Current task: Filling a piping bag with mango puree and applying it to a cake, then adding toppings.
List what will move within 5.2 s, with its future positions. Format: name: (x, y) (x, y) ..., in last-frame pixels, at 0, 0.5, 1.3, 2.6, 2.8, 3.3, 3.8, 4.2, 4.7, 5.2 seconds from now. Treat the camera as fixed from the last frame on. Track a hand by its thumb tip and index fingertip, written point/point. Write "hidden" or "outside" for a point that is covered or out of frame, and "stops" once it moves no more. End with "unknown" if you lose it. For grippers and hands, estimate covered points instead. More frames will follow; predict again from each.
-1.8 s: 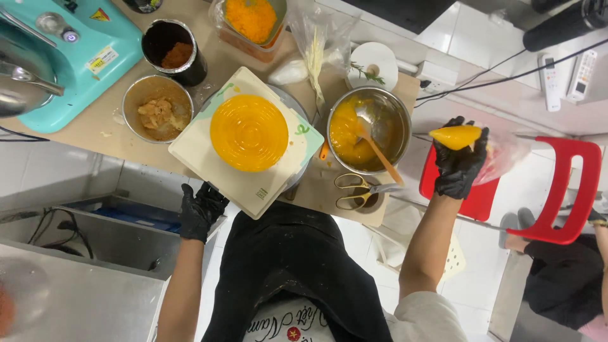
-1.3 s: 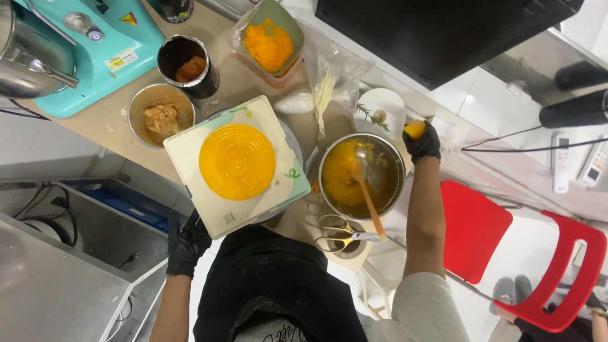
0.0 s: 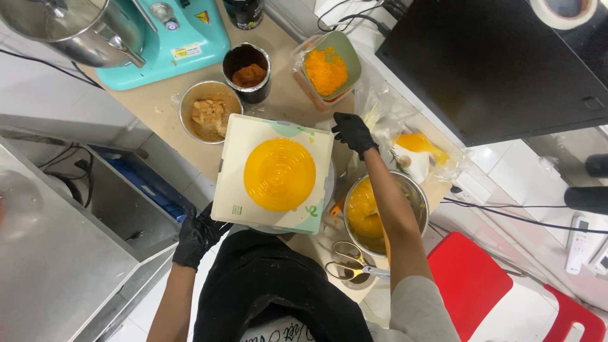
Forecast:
mango-topped cake on square board: (278, 175) (280, 153) stops
round grey cake turntable: (278, 178) (272, 154) stops
black canister of pale topping: (243, 10) (243, 10) outside (181, 131) (181, 126) (182, 117) (161, 105) (163, 90) stops
clump of pale topping flakes: hidden hidden hidden hidden hidden hidden (183, 113) (187, 104) (262, 162) (256, 170)
left hand: (190, 206)/(220, 202) (184, 180)/(199, 179) outside (167, 126)/(168, 114) (167, 120)/(168, 109) (172, 114)/(174, 103) (154, 81)/(169, 80) (179, 93)/(201, 100) (257, 167)/(270, 160) (250, 171)/(262, 163)
right hand: (336, 116)/(333, 119) (332, 99)/(330, 111) (363, 207)/(359, 201) (166, 135)/(171, 132) (166, 129)/(170, 126) (173, 126)/(176, 117) (192, 114)/(191, 103) (198, 112)/(194, 99) (265, 178)/(267, 166) (263, 189)/(265, 176)

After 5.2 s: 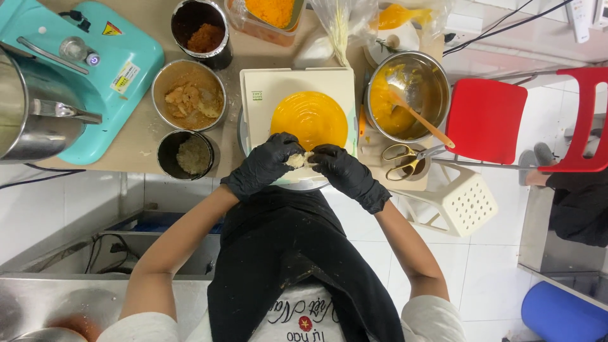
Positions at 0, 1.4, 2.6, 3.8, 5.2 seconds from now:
clump of pale topping flakes: (300, 160) (301, 155) (301, 151) (303, 159) (322, 149)
right hand: (317, 171)/(311, 158) (312, 166)/(309, 149) (306, 160)/(303, 137) (308, 164)/(302, 138) (297, 193)/(291, 179)

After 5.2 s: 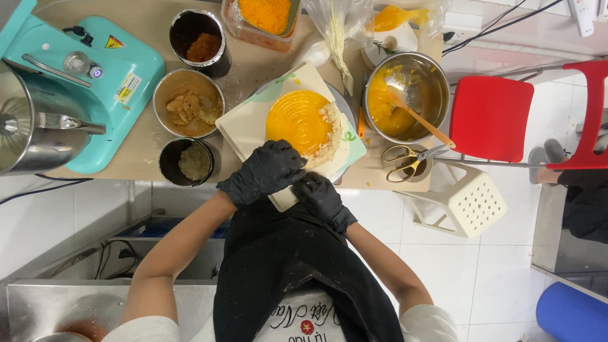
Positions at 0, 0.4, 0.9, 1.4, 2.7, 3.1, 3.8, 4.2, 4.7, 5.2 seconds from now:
mango-topped cake on square board: (302, 126) (301, 124) (303, 125) (313, 124) (312, 113) (309, 112) (298, 116) (293, 122) stops
round grey cake turntable: (295, 134) (295, 131) (298, 131) (303, 131) (302, 122) (299, 120) (290, 126) (287, 129) stops
clump of pale topping flakes: (321, 155) (319, 154) (315, 153) (316, 99) stops
clump of pale topping flakes: hidden hidden hidden hidden (200, 144) (194, 146) (170, 150) (168, 155) (159, 158) (192, 152)
left hand: (300, 171)/(303, 160) (335, 132)/(338, 115) (324, 124)/(333, 111) (203, 149)/(198, 149) (203, 151)/(205, 144) (194, 147)/(188, 135) (169, 152)/(170, 146) (162, 157)/(161, 146) (161, 163)/(160, 153) (199, 162)/(199, 151)
right hand: (300, 197)/(295, 183) (305, 192)/(297, 180) (336, 138)/(338, 125) (349, 141)/(350, 126) (277, 194)/(272, 178) (294, 195)/(288, 182) (282, 201)/(269, 188) (206, 180)/(199, 155) (179, 162)/(176, 150) (216, 163)/(206, 146)

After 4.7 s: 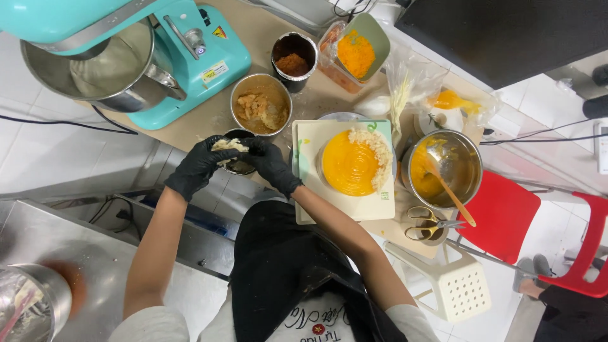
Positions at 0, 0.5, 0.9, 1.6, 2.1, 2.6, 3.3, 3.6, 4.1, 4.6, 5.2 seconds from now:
round grey cake turntable: (343, 166) (343, 166) (343, 166) (347, 155) stops
clump of pale topping flakes: (229, 146) (272, 153) (358, 185) (355, 180) (346, 180) (345, 179) (344, 179) (344, 176) (343, 176) (336, 174) (335, 167)
left hand: (232, 151)/(233, 143) (277, 164)/(278, 154) (355, 190)/(361, 178) (345, 185)/(349, 173) (334, 182)/(348, 174) (336, 183)/(347, 173) (332, 184)/(339, 172) (333, 184)/(346, 168) (328, 174)/(338, 165) (324, 171)/(335, 169) (327, 173)/(340, 160)
right hand: (241, 156)/(241, 145) (287, 169)/(287, 152) (372, 195)/(371, 182) (361, 193)/(368, 168) (358, 190)/(359, 167) (354, 188)/(357, 163) (357, 186)/(357, 161) (351, 183)/(356, 160) (343, 183)/(353, 156) (341, 184)/(348, 160) (334, 182)/(347, 154)

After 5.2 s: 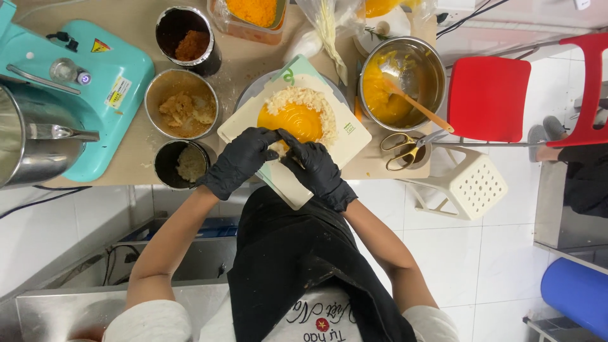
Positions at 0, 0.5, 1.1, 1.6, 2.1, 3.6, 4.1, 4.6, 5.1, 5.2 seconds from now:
clump of pale topping flakes: (279, 148) (278, 154) (293, 155) (302, 162) (308, 160) hidden hidden hidden hidden hidden
clump of pale topping flakes: hidden hidden hidden hidden hidden hidden (197, 160) (161, 165) (269, 163) (286, 160)
left hand: (276, 157)/(283, 137) (277, 153)/(282, 129) (284, 162)/(289, 138) (282, 169)/(299, 159) (290, 169)/(302, 161) (210, 161)/(206, 154) (197, 164)/(195, 155) (158, 171)/(156, 162) (265, 169)/(260, 159) (283, 166)/(274, 156)
right hand: (284, 165)/(281, 132) (288, 163)/(282, 138) (308, 166)/(301, 145) (319, 174)/(310, 155) (340, 118)/(352, 93) (301, 168)/(297, 146) (314, 169)/(304, 155) (241, 207)/(226, 175) (276, 175)/(273, 154) (296, 172)/(292, 152)

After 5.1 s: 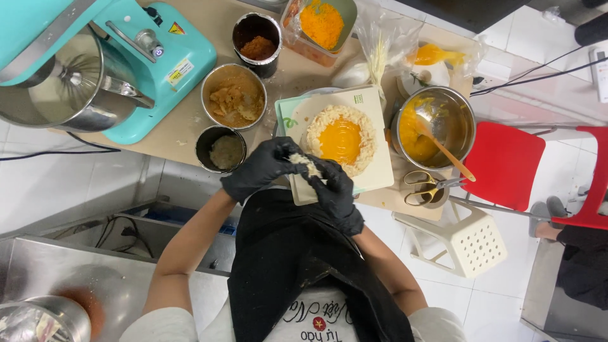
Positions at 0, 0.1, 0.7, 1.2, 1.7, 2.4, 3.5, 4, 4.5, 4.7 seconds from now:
clump of pale topping flakes: (305, 165) (319, 167) (327, 167) (328, 166) (324, 165) (332, 168) hidden hidden hidden hidden
left hand: (302, 169)/(299, 159) (316, 172)/(310, 161) (322, 178)/(327, 160) (313, 166)/(321, 158) (315, 161)/(322, 151) (314, 162)/(327, 159) (323, 137)/(324, 111) (322, 133)/(329, 118) (315, 117)/(322, 105) (331, 117)/(341, 110)
right hand: (308, 179)/(311, 158) (325, 180)/(326, 161) (332, 176)/(335, 155) (341, 177)/(341, 153) (336, 181)/(334, 157) (350, 182)/(347, 165) (379, 160)/(390, 144) (371, 162)/(385, 148) (384, 144)/(381, 131) (379, 133)/(376, 119)

